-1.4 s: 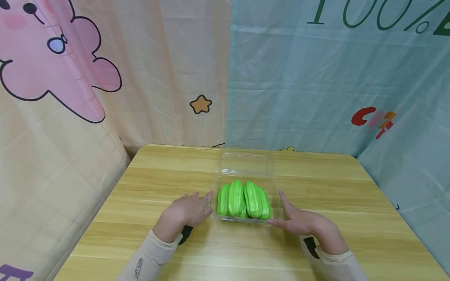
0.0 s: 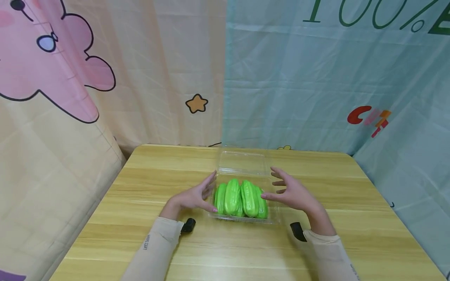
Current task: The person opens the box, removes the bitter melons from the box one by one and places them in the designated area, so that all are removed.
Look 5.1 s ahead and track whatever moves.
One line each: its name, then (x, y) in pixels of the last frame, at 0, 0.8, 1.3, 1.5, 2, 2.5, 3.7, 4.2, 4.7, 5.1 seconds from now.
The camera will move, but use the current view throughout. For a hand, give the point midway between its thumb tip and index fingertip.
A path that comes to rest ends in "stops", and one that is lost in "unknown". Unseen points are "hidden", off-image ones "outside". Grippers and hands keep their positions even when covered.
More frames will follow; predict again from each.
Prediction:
green bitter melon: (249, 198) (249, 198) (245, 201) (246, 201) (247, 201) (254, 194) (291, 183) (300, 185) (309, 188) (313, 190)
left hand: (214, 191) (213, 195) (213, 195) (213, 196) (213, 196) (210, 196) stops
right hand: (265, 182) (250, 191) (244, 193) (243, 195) (243, 198) (251, 190) (290, 178) (299, 180) (308, 184) (313, 187)

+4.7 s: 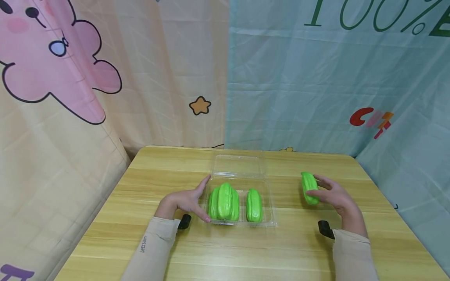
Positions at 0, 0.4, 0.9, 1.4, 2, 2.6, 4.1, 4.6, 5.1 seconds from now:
green bitter melon: (310, 188) (314, 191) (316, 192) (322, 193) stops
right hand: (310, 185) (315, 188) (318, 189) (324, 187) (324, 186) (328, 179) (274, 180) (265, 185) (258, 190)

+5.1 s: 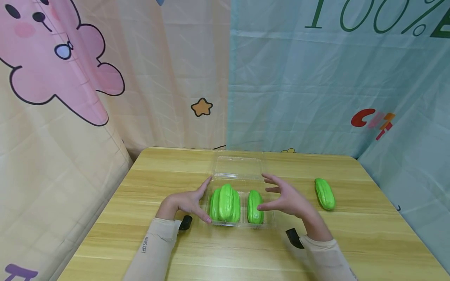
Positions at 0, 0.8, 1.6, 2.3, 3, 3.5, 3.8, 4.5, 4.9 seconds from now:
green bitter melon: (255, 208) (255, 208) (250, 206) (248, 205) (248, 204) (251, 199) (254, 194) (267, 184) (277, 181)
right hand: (259, 191) (250, 195) (247, 201) (243, 207) (242, 204) (244, 198) (248, 192) (263, 184) (273, 180)

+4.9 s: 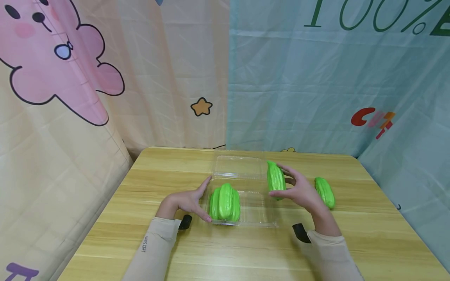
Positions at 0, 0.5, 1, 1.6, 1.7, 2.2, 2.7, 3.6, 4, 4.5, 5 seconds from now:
green bitter melon: (276, 180) (289, 179) (299, 183) (308, 188) (309, 189) (311, 191) stops
right hand: (273, 179) (286, 177) (296, 181) (304, 186) (305, 187) (308, 188) (306, 189) (309, 190) (305, 182) (300, 174) (292, 171)

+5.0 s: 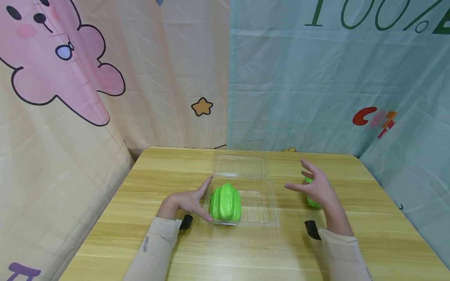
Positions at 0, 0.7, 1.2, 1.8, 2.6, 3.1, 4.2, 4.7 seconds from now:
right hand: (293, 171) (274, 177) (260, 184) (246, 193) (238, 201) (235, 202) (230, 204) (235, 203)

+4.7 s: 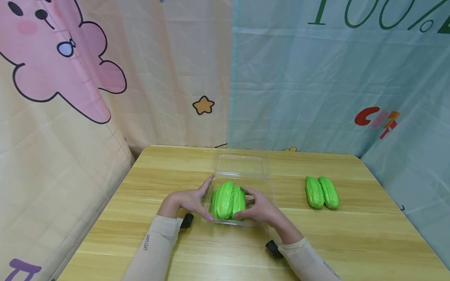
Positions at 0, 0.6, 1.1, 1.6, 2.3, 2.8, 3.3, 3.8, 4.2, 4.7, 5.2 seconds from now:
green bitter melon: (239, 202) (247, 196) (255, 188) (266, 182) (282, 178) (290, 181) (294, 187) (301, 191) (301, 194) stops
green bitter melon: (225, 200) (233, 201) (246, 207) stops
right hand: (235, 202) (247, 196) (256, 188) (267, 183) (284, 179) (291, 182) (296, 188) (302, 191) (301, 194) (304, 195) (295, 179)

